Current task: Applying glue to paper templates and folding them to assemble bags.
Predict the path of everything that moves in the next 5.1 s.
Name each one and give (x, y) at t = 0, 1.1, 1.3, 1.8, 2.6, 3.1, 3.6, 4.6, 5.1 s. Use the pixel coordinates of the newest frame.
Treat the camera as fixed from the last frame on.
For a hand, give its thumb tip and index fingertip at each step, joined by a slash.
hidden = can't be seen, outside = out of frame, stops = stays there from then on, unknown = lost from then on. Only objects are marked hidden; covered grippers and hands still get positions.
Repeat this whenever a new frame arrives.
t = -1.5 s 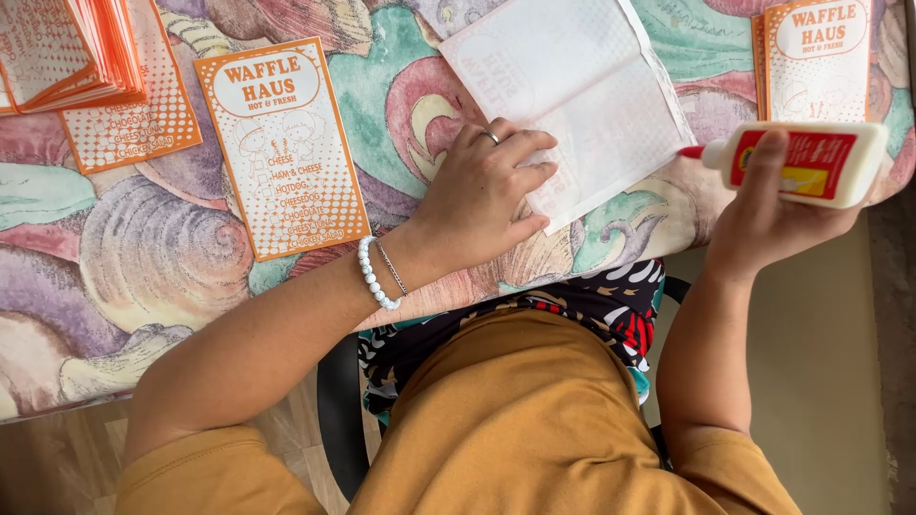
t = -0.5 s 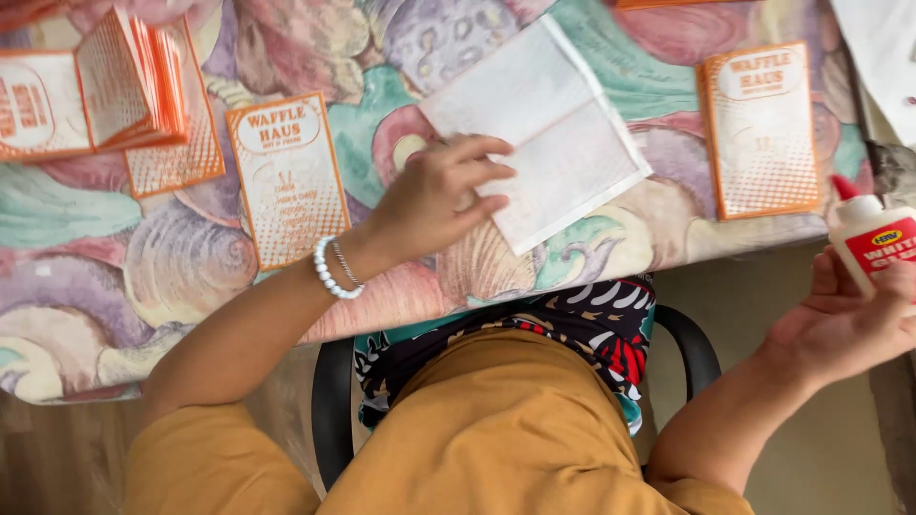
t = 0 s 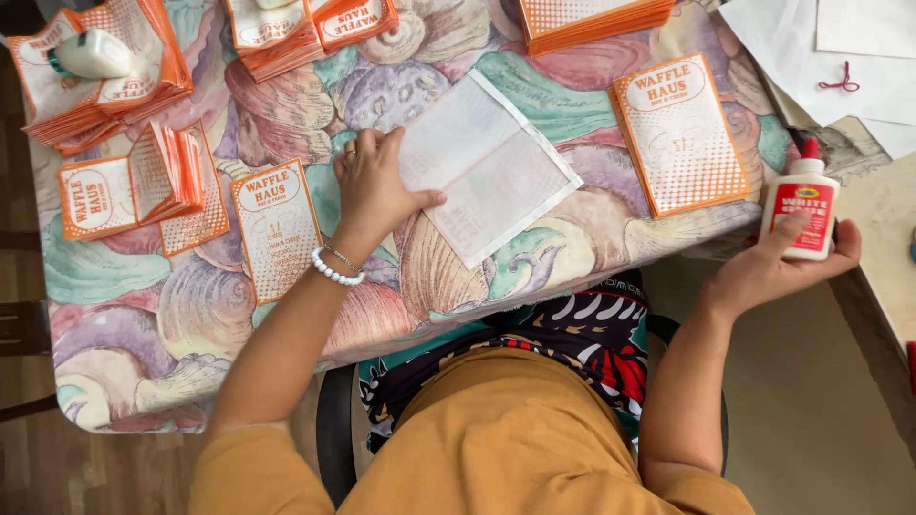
orange and white Waffle Haus paper bag: (484, 166) (589, 207) (592, 212) (498, 242) (519, 289) (520, 288) (513, 279) (506, 289) (490, 304)
left hand: (442, 202)/(401, 132) (556, 228)/(535, 176) (547, 234)/(538, 175) (456, 281)/(445, 242) (482, 260)/(472, 237) (474, 255)/(469, 245) (479, 252)/(474, 250) (454, 257)/(447, 253) (481, 266)/(478, 243)
right hand: (808, 209)/(839, 220) (662, 288)/(703, 256) (659, 281)/(697, 252) (627, 258)/(690, 207) (569, 264)/(689, 199) (582, 258)/(687, 198) (559, 273)/(618, 223) (580, 303)/(626, 211) (516, 284)/(503, 223)

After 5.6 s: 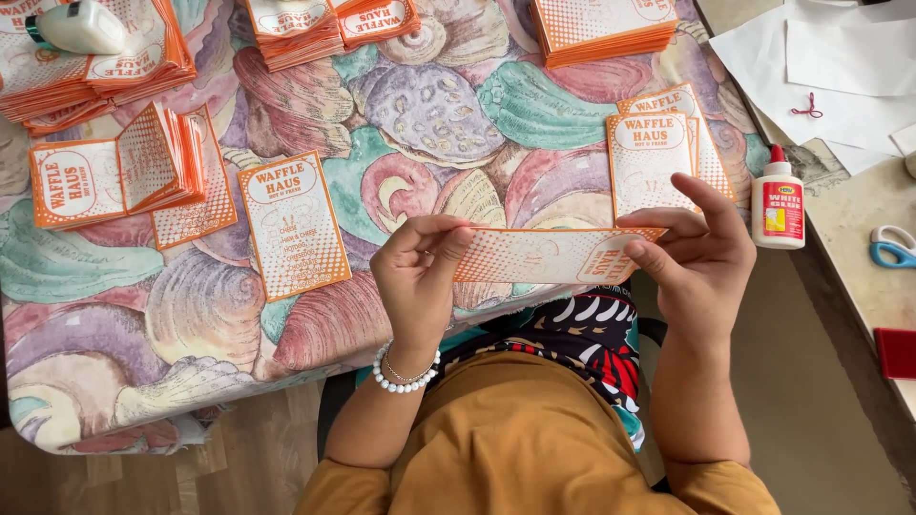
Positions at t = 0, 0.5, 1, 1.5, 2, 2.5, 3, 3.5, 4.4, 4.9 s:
orange and white Waffle Haus paper bag: (552, 255) (553, 253) (554, 255) (554, 250) (553, 230) (503, 233) (518, 240) (525, 247) (512, 234) (515, 235)
left hand: (468, 234)/(461, 225) (460, 233)/(455, 226) (458, 231)/(450, 224) (460, 229)/(452, 223) (481, 229)/(460, 189) (483, 227)/(457, 172) (450, 224)/(414, 180) (456, 232)/(421, 177) (505, 278)/(480, 217) (515, 299)/(483, 245)
right hand: (627, 246)/(678, 180) (650, 230)/(713, 184) (653, 227)/(716, 179) (651, 221)/(705, 179) (635, 196)/(668, 171) (508, 223)/(514, 222) (602, 225)/(605, 197) (594, 207)/(604, 163) (540, 216)/(526, 190) (580, 295)/(633, 236)

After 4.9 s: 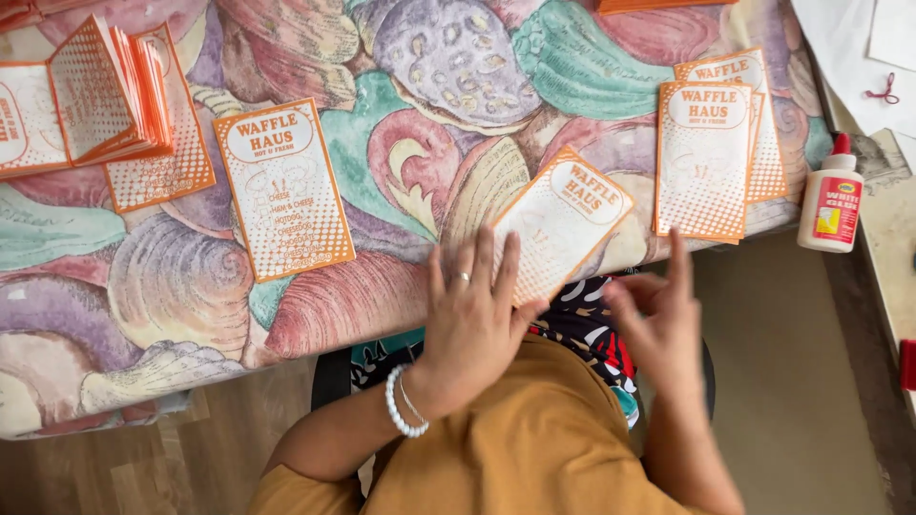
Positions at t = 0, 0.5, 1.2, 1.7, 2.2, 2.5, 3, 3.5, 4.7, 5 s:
white glue bottle with red cap: (832, 205) (832, 205) (832, 205) (832, 205) (832, 205) (832, 205) (832, 205) (832, 205) (908, 235) (603, 225)
orange and white Waffle Haus paper bag: (555, 229) (706, 149) (730, 113) stops
orange and white Waffle Haus paper bag: (285, 189) (285, 189) (289, 186) (446, 176) (486, 188) (508, 182) (522, 174) (545, 175) (523, 145) (522, 148)
left hand: (545, 298)/(513, 234) (397, 274)/(341, 211) (348, 256)/(346, 242) (487, 266)/(504, 253) (453, 278)/(469, 260) (448, 275)/(463, 261) (469, 308)/(471, 263) (509, 245)/(537, 219) (510, 231)/(532, 174) (496, 246)/(530, 193)
right hand: (608, 290)/(674, 230) (746, 172)/(831, 108) (723, 187)/(763, 149) (553, 282)/(561, 253) (519, 284)/(525, 238) (567, 250)/(566, 223) (595, 228)/(591, 220) (634, 236)/(629, 218) outside (577, 235)/(635, 188)

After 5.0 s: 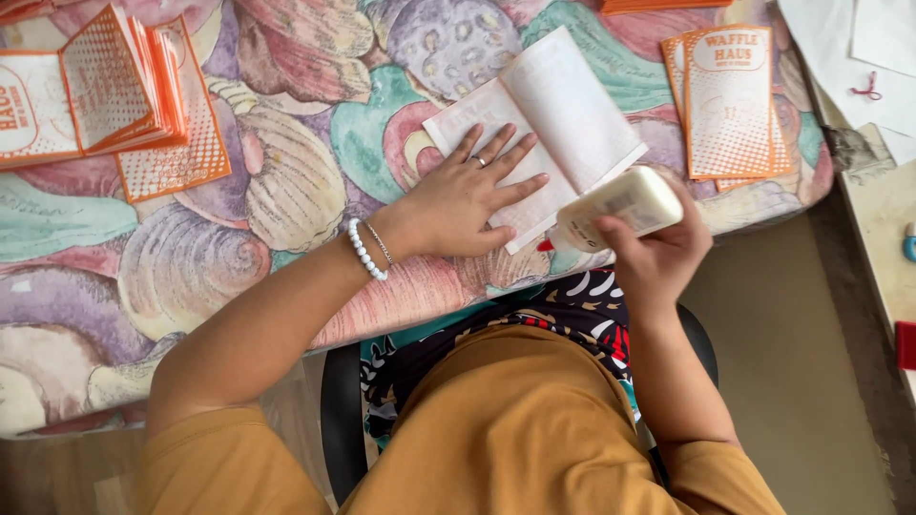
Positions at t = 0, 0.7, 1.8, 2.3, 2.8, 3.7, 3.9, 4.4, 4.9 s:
white glue bottle with red cap: (618, 210) (571, 231) (599, 220) (620, 206) (619, 215) (650, 198) (717, 194) (803, 198) (791, 198)
orange and white Waffle Haus paper bag: (535, 139) (533, 141) (531, 138) (534, 137) (532, 140) (527, 153) (508, 162) (507, 151) (511, 139)
left hand: (510, 236)/(544, 183) (512, 246)/(550, 194) (517, 242)/(551, 192) (511, 244)/(550, 193) (512, 241)/(548, 191) (510, 244)/(551, 189) (530, 236)/(527, 184) (544, 185)/(542, 128) (539, 201)/(550, 142)
right hand: (593, 220)/(647, 175) (539, 225)/(561, 216) (582, 215)/(638, 217) (603, 191)/(640, 186) (606, 203)/(644, 199) (638, 179)/(654, 185) (718, 180)/(748, 196) (821, 184)/(788, 195) (791, 189)/(780, 197)

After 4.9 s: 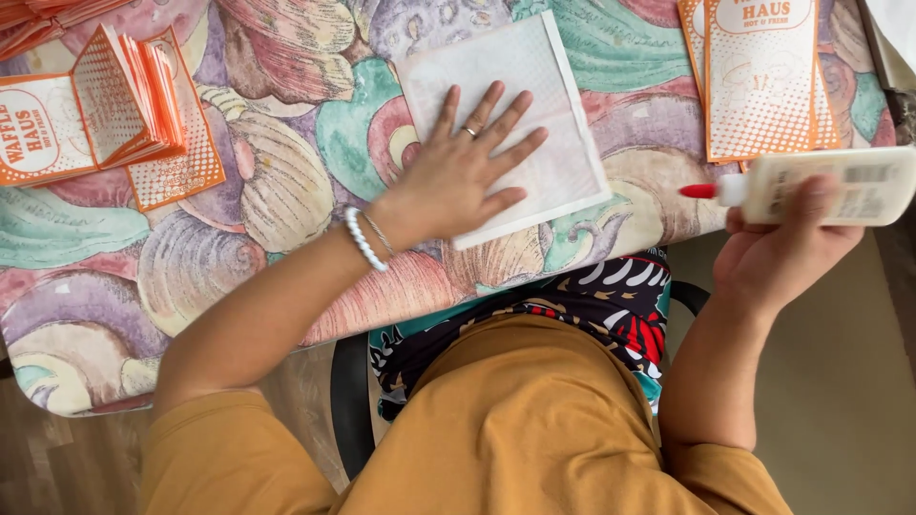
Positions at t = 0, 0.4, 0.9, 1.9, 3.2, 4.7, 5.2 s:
white glue bottle with red cap: (822, 187) (589, 230) (567, 230) (587, 222) (597, 212) (706, 164) outside
orange and white Waffle Haus paper bag: (501, 129) (511, 126) (509, 125) (507, 126) (506, 129) (501, 129) (520, 129)
left hand: (531, 195)/(546, 129) (529, 196)/(556, 146) (526, 203)/(555, 148) (501, 241)/(532, 118) (500, 236)/(531, 117) (496, 235)/(528, 119) (499, 167)/(509, 56)
right hand: (824, 175)/(816, 181) (561, 223)/(587, 210) (552, 225)/(583, 215) (580, 209)/(614, 200) (594, 197)/(633, 193) (693, 147)/(732, 149) outside

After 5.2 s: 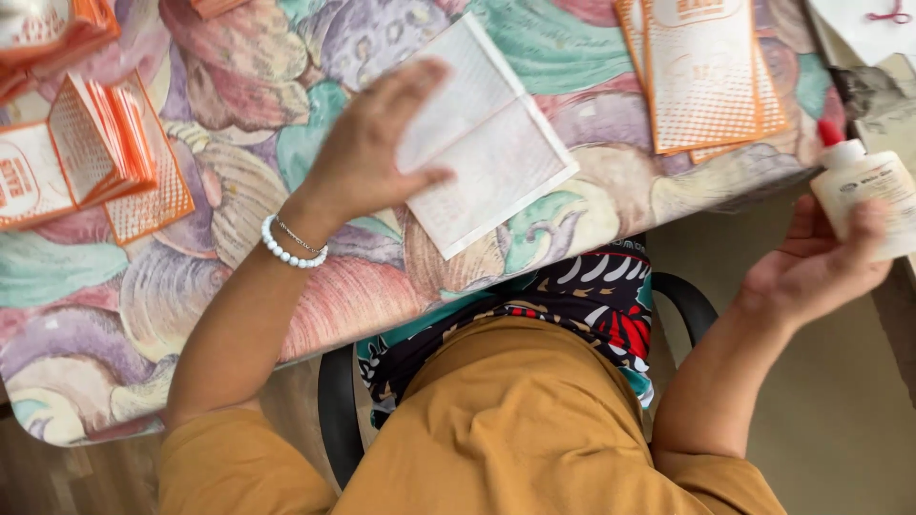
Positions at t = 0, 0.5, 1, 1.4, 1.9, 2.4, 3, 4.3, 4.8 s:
white glue bottle with red cap: (864, 200) (838, 150) (837, 159) stops
orange and white Waffle Haus paper bag: (469, 137) (468, 134) (512, 187) (508, 178) (560, 254) (563, 276) (550, 292) (532, 269) (562, 292)
left hand: (455, 175)/(449, 69) (428, 151)/(379, 51) (491, 212)/(487, 162) (506, 175)/(488, 104) (538, 246)/(521, 238) (517, 245)/(512, 224) (520, 255)/(516, 255) (453, 240)/(449, 235) (560, 273)/(555, 258)
right hand: (871, 208)/(881, 179) (835, 162)/(872, 168) (795, 259)/(845, 254) (770, 281)/(847, 282) (624, 220)/(739, 140) (630, 237)/(739, 165) (559, 273)/(590, 223) (591, 246)/(609, 234) (579, 259)/(591, 245)

